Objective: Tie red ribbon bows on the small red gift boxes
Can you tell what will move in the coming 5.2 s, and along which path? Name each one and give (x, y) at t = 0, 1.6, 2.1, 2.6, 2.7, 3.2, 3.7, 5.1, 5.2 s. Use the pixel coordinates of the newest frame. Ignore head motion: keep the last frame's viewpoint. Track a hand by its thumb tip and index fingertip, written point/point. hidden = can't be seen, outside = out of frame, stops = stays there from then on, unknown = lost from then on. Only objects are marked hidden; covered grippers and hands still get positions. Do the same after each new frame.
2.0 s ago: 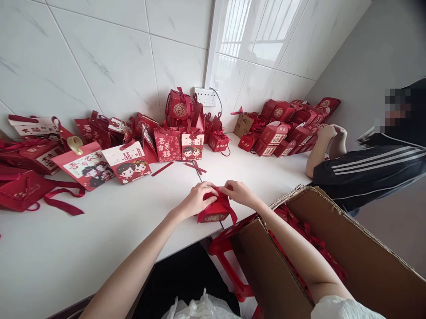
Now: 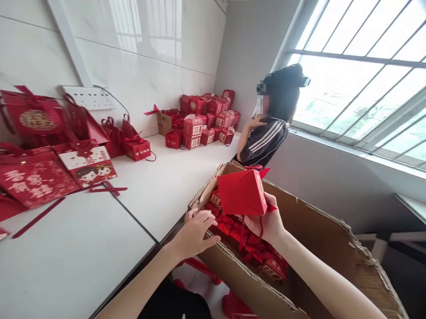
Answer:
small red gift box with ribbon bow: (137, 148) (137, 148) (137, 148) (138, 162) (128, 178) outside outside outside outside

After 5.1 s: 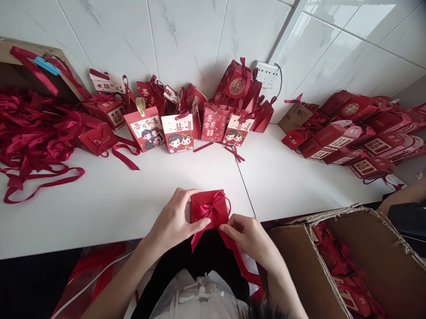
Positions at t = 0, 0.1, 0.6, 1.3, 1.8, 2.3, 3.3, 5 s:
small red gift box with ribbon bow: (209, 210) (210, 211) (209, 210) (211, 207) (211, 209) (211, 207) (218, 206) hidden
left hand: (205, 215)/(200, 194) (204, 210)/(196, 200) (199, 206)/(190, 218) (199, 199)/(192, 207) (198, 193)/(194, 195) (196, 193)/(191, 204) (206, 194)/(199, 206) (305, 261)/(318, 255)
right hand: (224, 225)/(235, 239) (232, 209)/(243, 227) (221, 194)/(227, 203) (222, 216)/(230, 218) (226, 237)/(216, 242) (258, 227)/(256, 243) (219, 228)/(230, 191) unknown

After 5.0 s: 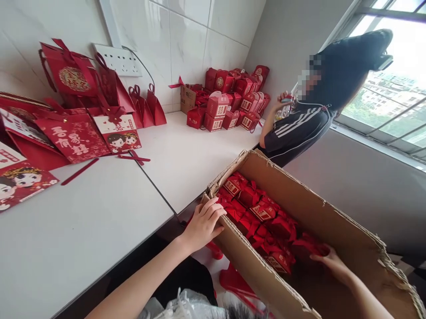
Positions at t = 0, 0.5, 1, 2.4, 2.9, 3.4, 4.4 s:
red gift box with bow and cord handle: outside outside outside outside (152, 187) (206, 202) (354, 235)
left hand: (221, 225)/(226, 214) (229, 228)/(230, 212) (150, 225)/(155, 218) unknown

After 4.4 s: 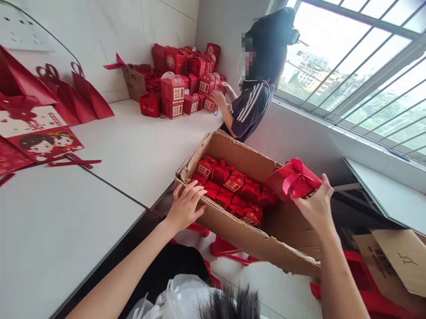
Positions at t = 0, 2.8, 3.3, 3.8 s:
left hand: (204, 202)/(209, 192) outside/(23, 253) outside outside

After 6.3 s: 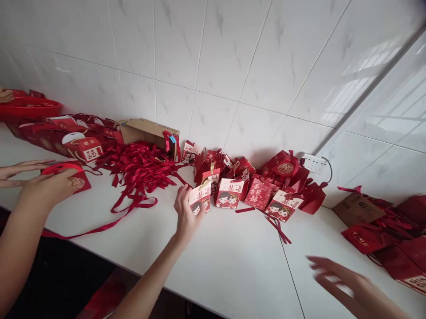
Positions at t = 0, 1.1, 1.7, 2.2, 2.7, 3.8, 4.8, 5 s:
cartoon couple gift box with gold handle: (199, 198) (203, 252) (226, 277) outside hidden hidden outside outside
left hand: (204, 205)/(198, 194) (212, 229)/(208, 229) (239, 252)/(251, 246) outside unknown

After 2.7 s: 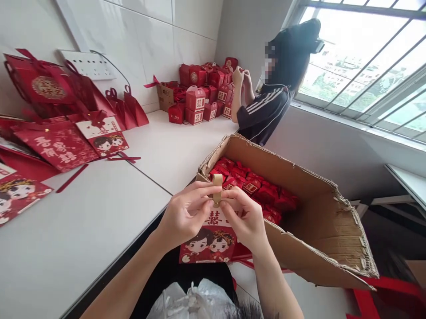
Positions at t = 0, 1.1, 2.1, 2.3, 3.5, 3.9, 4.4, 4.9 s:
cartoon couple gift box with gold handle: (209, 236) (314, 206) (241, 182) (241, 180) hidden hidden hidden hidden
wedding portrait gift box with gold handle: outside outside outside outside outside outside outside (109, 244)
left hand: (210, 200)/(222, 190) (245, 195)/(241, 202) (250, 213)/(245, 208) (250, 213)/(246, 207) unknown
right hand: (222, 202)/(217, 200) (328, 195)/(309, 197) (251, 182)/(252, 188) (248, 183)/(249, 187) unknown

